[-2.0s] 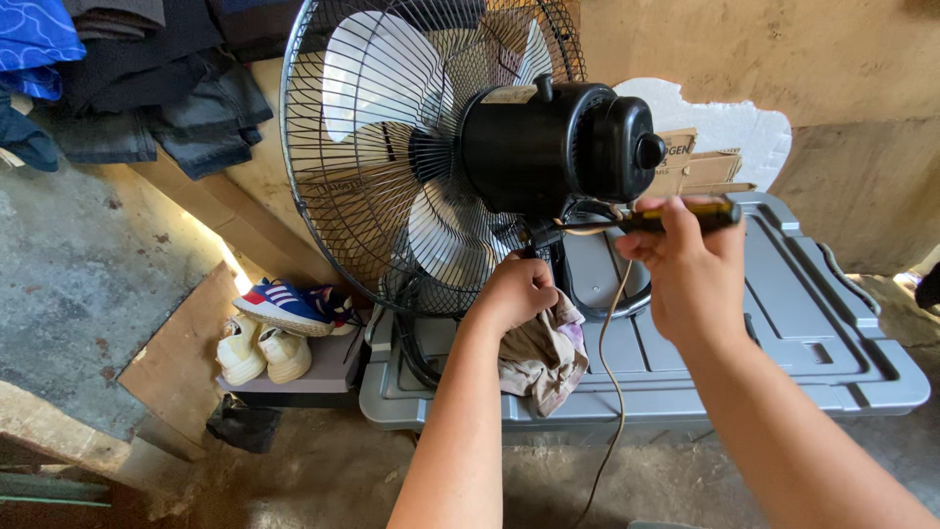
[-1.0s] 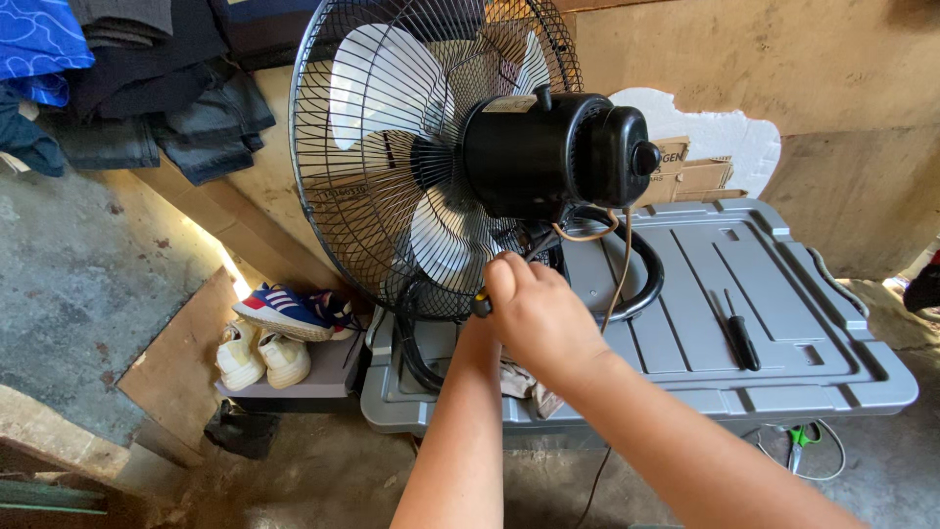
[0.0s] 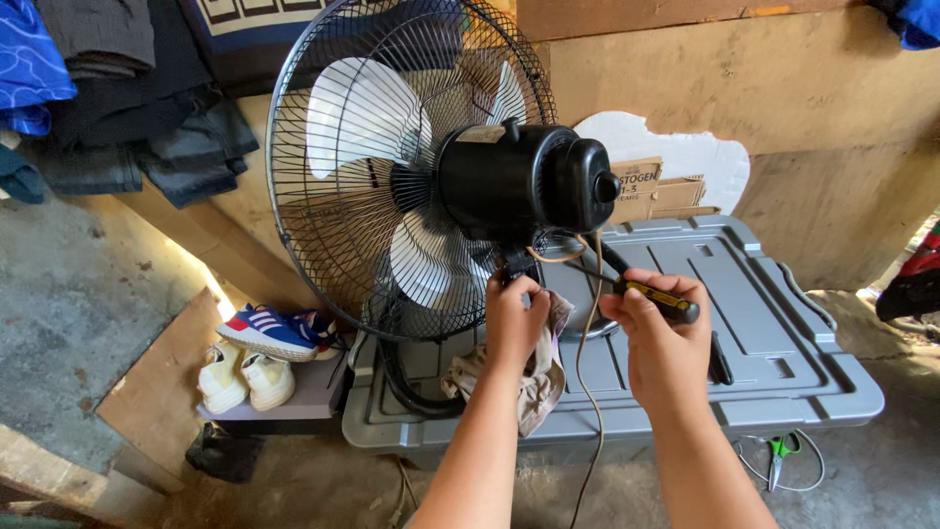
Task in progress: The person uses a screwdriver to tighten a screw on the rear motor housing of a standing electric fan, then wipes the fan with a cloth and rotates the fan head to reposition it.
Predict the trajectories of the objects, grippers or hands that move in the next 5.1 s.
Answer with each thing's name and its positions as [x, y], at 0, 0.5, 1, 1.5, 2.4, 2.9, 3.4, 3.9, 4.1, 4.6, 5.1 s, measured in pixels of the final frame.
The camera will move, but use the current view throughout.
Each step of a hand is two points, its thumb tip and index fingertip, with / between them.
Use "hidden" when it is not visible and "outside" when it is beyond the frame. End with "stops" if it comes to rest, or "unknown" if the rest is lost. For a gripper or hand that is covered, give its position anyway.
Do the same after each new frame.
black and yellow screwdriver: [640, 292] [707, 275] [766, 274] [736, 276] [701, 280] [619, 289] [593, 294] [589, 298] [599, 293] [604, 290] [541, 316]
black electric fan: [470, 191] [472, 185] [479, 183] [487, 184] stops
crumpled beige cloth: [526, 379] [515, 358] [516, 363] [502, 373] [485, 377] [504, 377] stops
left hand: [543, 292]/[540, 292] [491, 298]/[499, 301] [534, 291]/[508, 282] [510, 293]/[499, 285] [483, 306]/[472, 296] [493, 305]/[484, 318] [524, 296]/[521, 263] [526, 262]/[536, 251] [521, 268]/[533, 245] [530, 285]/[536, 254] [538, 301]/[537, 278]
right hand: [635, 292]/[657, 282] [742, 260]/[746, 258] [832, 251]/[810, 258] [799, 251]/[780, 262] [777, 254]/[745, 267] [637, 272]/[644, 268] [582, 297]/[581, 284] [572, 299]/[576, 284] [582, 292]/[585, 281] [590, 291]/[592, 278] [549, 343]/[542, 298]

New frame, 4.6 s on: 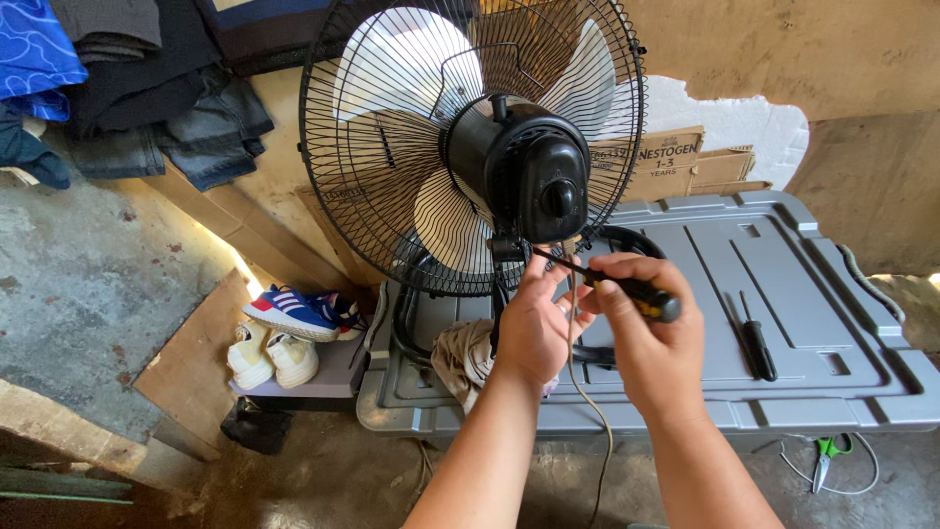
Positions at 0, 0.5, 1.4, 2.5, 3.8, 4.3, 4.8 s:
black and yellow screwdriver: [624, 287] [554, 313] [448, 271] [536, 286] [449, 264] [429, 255] [452, 256]
left hand: [545, 278]/[554, 244] [552, 296]/[550, 271] [481, 250]/[475, 254] [534, 262]/[522, 255] [486, 245]/[486, 253] [461, 239]/[467, 245] [485, 241]/[482, 247]
right hand: [608, 287]/[610, 273] [562, 343]/[554, 294] [541, 291]/[536, 261] [532, 286]/[531, 264] [540, 276]/[534, 266] stops

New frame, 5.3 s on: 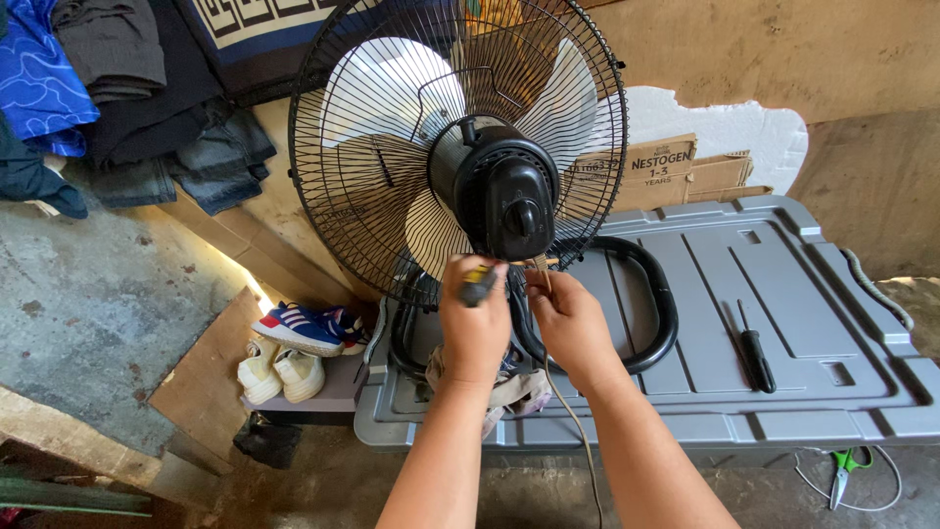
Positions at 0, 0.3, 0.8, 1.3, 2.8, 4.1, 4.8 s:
black and yellow screwdriver: [477, 282] [514, 293] [550, 297] [478, 284] [425, 274] [397, 283] [390, 285]
left hand: [502, 266]/[491, 267] [521, 273]/[505, 271] [528, 280]/[519, 274] [505, 264]/[498, 270] [452, 258]/[460, 264] [425, 269]/[427, 271] [421, 270]/[424, 272]
right hand: [532, 289]/[526, 279] [537, 295]/[530, 282] [537, 302]/[538, 278] [537, 293]/[533, 283] [536, 290]/[532, 283] [524, 308]/[513, 258] [531, 293]/[519, 267]

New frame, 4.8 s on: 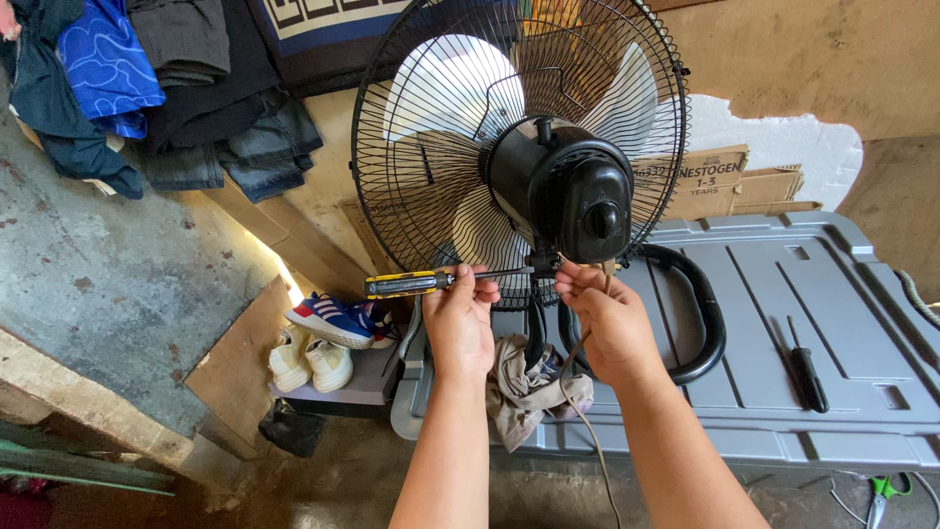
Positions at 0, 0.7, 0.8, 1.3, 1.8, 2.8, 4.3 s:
black and yellow screwdriver: [433, 281] [470, 278] [480, 279] [540, 290] [552, 282] [479, 266] [480, 267]
left hand: [464, 267]/[467, 269] [510, 263]/[509, 270] [523, 264]/[518, 269] [561, 275]/[544, 277] [564, 270]/[551, 275] [515, 254]/[519, 259] [520, 255]/[522, 260]

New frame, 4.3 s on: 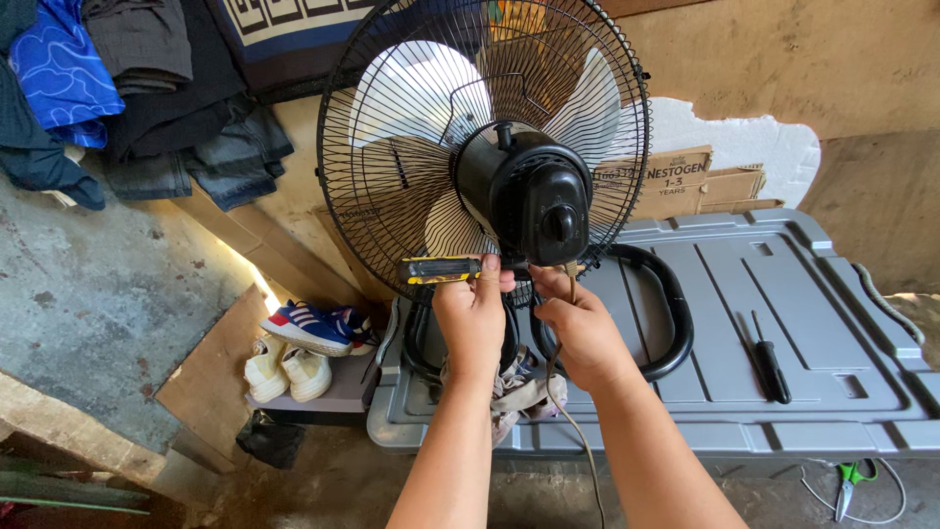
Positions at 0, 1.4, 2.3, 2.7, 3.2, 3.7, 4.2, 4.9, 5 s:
black and yellow screwdriver: [454, 269] [449, 268] [460, 268] [452, 261] [471, 263] [511, 283] [470, 270] [451, 262] [447, 259]
left hand: [493, 256]/[496, 260] [483, 260]/[471, 249] [497, 260]/[477, 250] [483, 257]/[472, 248] [504, 265]/[481, 256] [539, 281]/[508, 263] [509, 267]/[493, 263] [481, 258]/[475, 253] [476, 257]/[473, 251]
right hand: [541, 310]/[532, 270] [549, 296]/[550, 295] [529, 309]/[533, 282] [558, 294]/[525, 272] [536, 289]/[527, 281] stops

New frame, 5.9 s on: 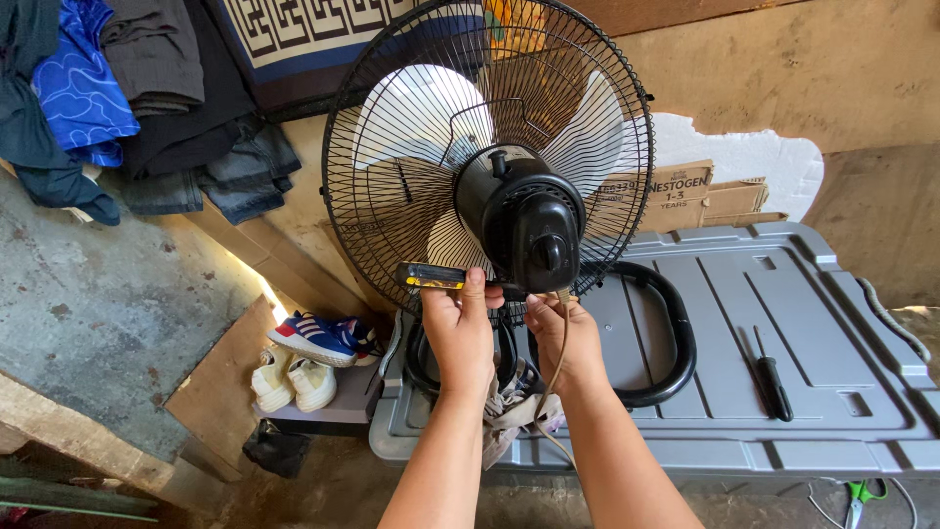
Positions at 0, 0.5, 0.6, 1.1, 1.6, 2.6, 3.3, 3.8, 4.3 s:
black and yellow screwdriver: [446, 278] [435, 280] [436, 283] [457, 291] [491, 322] [581, 336] [586, 323] [596, 322] [536, 317]
left hand: [475, 270]/[469, 274] [464, 274]/[460, 278] [464, 274]/[460, 279] [491, 283]/[482, 283] [524, 313]/[501, 301] [566, 355]/[567, 327] [475, 307]/[467, 299] [472, 299]/[466, 297] [529, 325]/[523, 292]
right hand: [533, 298]/[535, 295] [533, 297]/[538, 300] [535, 297]/[540, 301] [536, 298]/[538, 301] [547, 307]/[546, 299] [580, 353]/[573, 332] [586, 341]/[579, 308] [585, 344]/[584, 312] [529, 337]/[540, 303]

